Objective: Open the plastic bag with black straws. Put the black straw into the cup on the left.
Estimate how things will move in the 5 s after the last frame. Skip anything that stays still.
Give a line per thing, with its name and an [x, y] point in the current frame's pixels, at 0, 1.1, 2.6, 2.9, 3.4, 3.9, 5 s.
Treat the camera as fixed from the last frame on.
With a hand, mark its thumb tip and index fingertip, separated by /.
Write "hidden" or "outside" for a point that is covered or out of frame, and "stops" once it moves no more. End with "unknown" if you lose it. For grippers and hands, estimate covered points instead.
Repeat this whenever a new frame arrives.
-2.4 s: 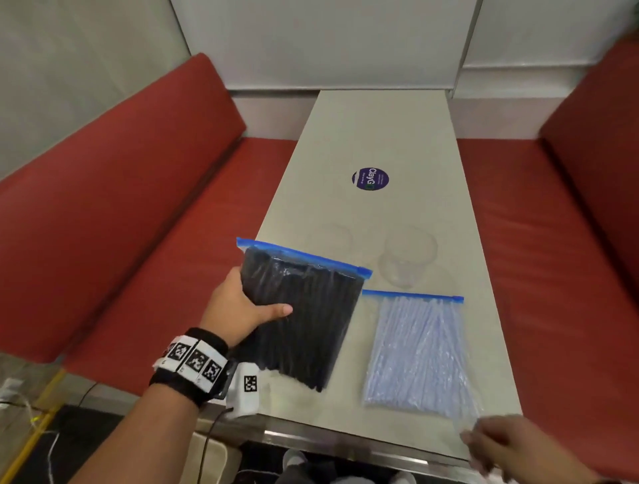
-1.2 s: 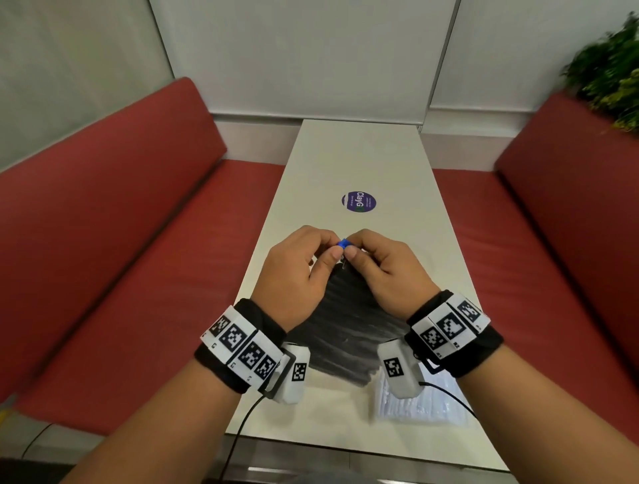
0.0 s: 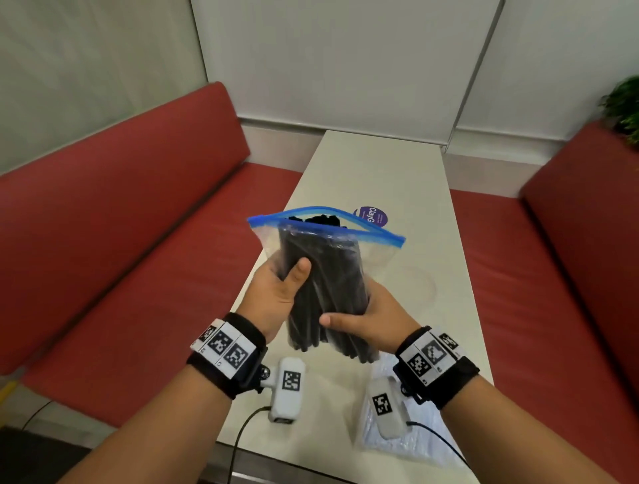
zip bag for black straws: [326, 279] [343, 292] [351, 291] [352, 291] [355, 284] [364, 278] [371, 271]
bunch of black straws: hidden hidden [325, 231] [332, 225] [326, 195] [344, 179] [334, 147]
left hand: [309, 255]/[311, 245] [318, 254]/[299, 266] [338, 236]/[330, 234] [351, 236]/[341, 228] [333, 187]/[327, 187] [349, 176]/[344, 174] [340, 129]/[333, 125]
right hand: [322, 316]/[330, 280] [340, 316]/[342, 286] [350, 310]/[351, 286] [350, 307]/[352, 287] [351, 304]/[354, 283] [358, 292]/[363, 273] [357, 283]/[362, 264]

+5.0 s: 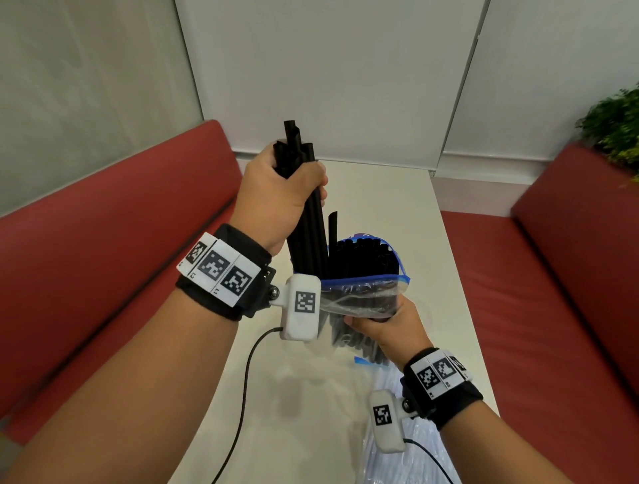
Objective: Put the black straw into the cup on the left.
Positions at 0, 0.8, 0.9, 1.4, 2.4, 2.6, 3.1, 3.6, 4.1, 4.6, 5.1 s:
zip bag for black straws: [361, 304] [401, 315] [414, 318] [432, 320] [418, 322] [415, 316] [405, 309] [400, 304] [431, 312] [430, 319] [413, 310]
bunch of black straws: [303, 202] [275, 198] [293, 219] [322, 285] [375, 304] [375, 304] [375, 304] [375, 304] [375, 304] [375, 304] hidden
bunch of black straws: hidden hidden hidden hidden hidden [394, 267] [380, 255] [357, 193] [336, 272] [342, 295] hidden
left hand: [320, 171]/[313, 168] [269, 163]/[263, 162] [290, 192]/[286, 189] [327, 267]/[315, 254] [418, 292]/[409, 296] [411, 279]/[411, 270] [397, 251]/[394, 241] [366, 160]/[364, 156] [345, 245]/[342, 245] [361, 292]/[340, 273] [404, 254]/[389, 238]
right hand: [349, 317]/[353, 298] [394, 331]/[402, 317] [403, 334]/[414, 323] [419, 336]/[432, 331] [402, 331]/[407, 305] [404, 325]/[407, 304] [394, 322]/[399, 301] [391, 317]/[395, 303] [425, 325]/[434, 309] [420, 332]/[426, 318] [400, 322]/[403, 305]

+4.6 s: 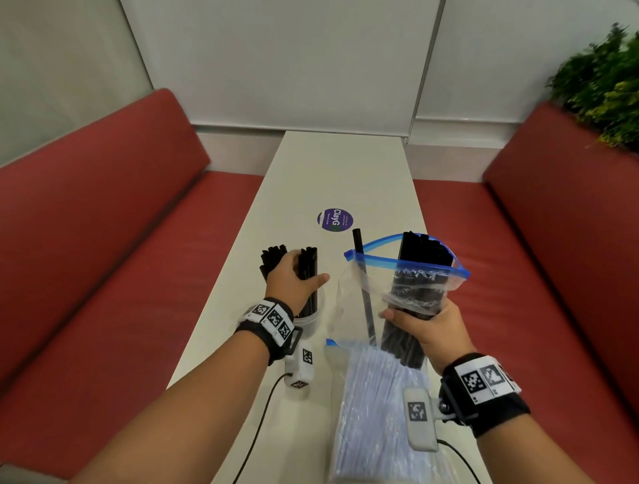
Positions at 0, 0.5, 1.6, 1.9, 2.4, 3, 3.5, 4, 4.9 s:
zip bag for black straws: [397, 299] [379, 293] [365, 296] [370, 294] [387, 295] [387, 297] [359, 302] [366, 300] [371, 309]
bunch of black straws: hidden hidden [346, 254] [320, 189] [298, 256] [312, 277] hidden hidden hidden
bunch of black straws: hidden hidden hidden [394, 285] [410, 291] [410, 295] [370, 296] [352, 284] [253, 173]
left hand: [327, 275]/[305, 255] [363, 236]/[348, 218] [363, 242]/[363, 226] [330, 145]/[324, 132] [310, 222]/[301, 215] [329, 261]/[316, 254] [345, 273]/[358, 264] [350, 248]/[356, 239] [253, 127]/[241, 124]
right hand: [387, 314]/[394, 299] [365, 306]/[369, 287] [354, 302]/[360, 305] [368, 294]/[371, 300] [385, 294]/[388, 301] [383, 298]/[387, 309] [356, 295]/[349, 317] [372, 268]/[345, 283] [384, 285]/[374, 300]

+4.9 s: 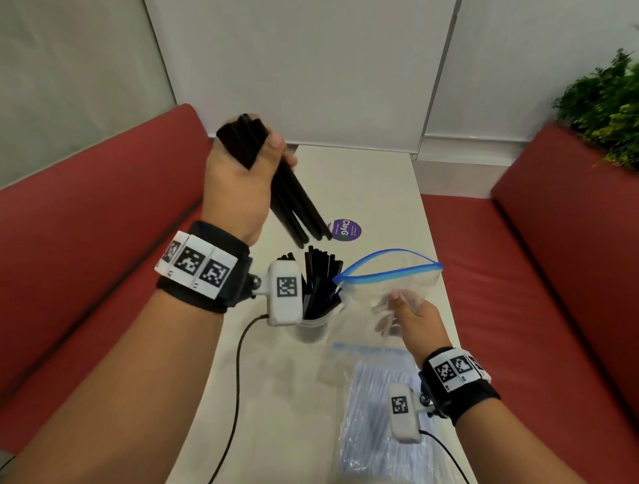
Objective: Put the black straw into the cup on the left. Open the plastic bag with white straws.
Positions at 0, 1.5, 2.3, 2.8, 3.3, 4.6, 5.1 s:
zip bag for black straws: [377, 311] [418, 312] [410, 313] [407, 310] [407, 306] [401, 314] [298, 351]
bunch of black straws: [275, 180] [314, 274] [313, 287] hidden hidden hidden hidden
left hand: [277, 140]/[267, 137] [330, 250]/[324, 243] [334, 277]/[320, 251] [329, 262]/[330, 252] [307, 281]/[309, 275] [328, 285]/[323, 259] [291, 348]/[287, 311]
right hand: [390, 289]/[381, 303] [432, 297]/[422, 310] [425, 298]/[413, 310] [420, 297]/[408, 310] [419, 294]/[408, 308] [412, 301]/[401, 315] [316, 340]/[319, 332]

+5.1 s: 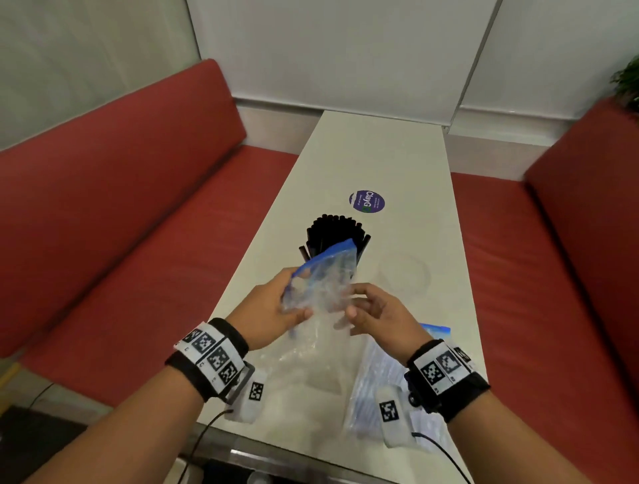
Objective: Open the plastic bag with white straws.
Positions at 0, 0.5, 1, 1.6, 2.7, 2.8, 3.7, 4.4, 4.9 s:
zip bag for black straws: [319, 311] [293, 333] [311, 353] stops
zip bag of white straws: [391, 384] [396, 378] [424, 358] [520, 388] [514, 337] [513, 335] [524, 336] [522, 325] [494, 328]
left hand: [312, 309]/[309, 273] [289, 319]/[247, 279] [423, 289]/[424, 280] [541, 309]/[541, 302] [523, 303]/[475, 269] [518, 292]/[459, 262] [500, 289]/[472, 275] [541, 292]/[510, 285] [497, 279]/[496, 277]
right hand: [338, 303]/[341, 297] [410, 355]/[451, 350] [433, 337]/[445, 310] [532, 308]/[520, 323] [468, 368]/[471, 312] [467, 362]/[473, 311] [487, 339]/[491, 303] [476, 336]/[483, 294] [478, 346]/[479, 305]

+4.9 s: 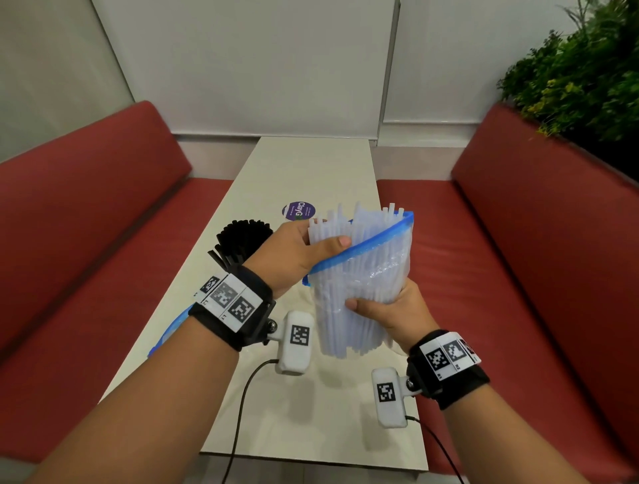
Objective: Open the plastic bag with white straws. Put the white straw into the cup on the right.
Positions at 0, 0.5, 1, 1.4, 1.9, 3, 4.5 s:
zip bag of white straws: [359, 286] [364, 287] [363, 289] [365, 297] [369, 299] [397, 311] [383, 301]
bunch of white straws: hidden hidden [329, 239] [327, 234] [331, 222] [302, 178] [324, 236]
left hand: [346, 241]/[349, 241] [372, 255]/[363, 247] [354, 237]/[350, 225] [348, 222]/[349, 223] [353, 199]/[341, 206] [308, 138]/[297, 145] [382, 253]/[370, 253]
right hand: [351, 305]/[354, 272] [381, 252]/[363, 243] [381, 259]/[377, 242] [356, 277]/[366, 254] [364, 275]/[370, 256] [382, 297]/[394, 276] [374, 280]/[380, 254]

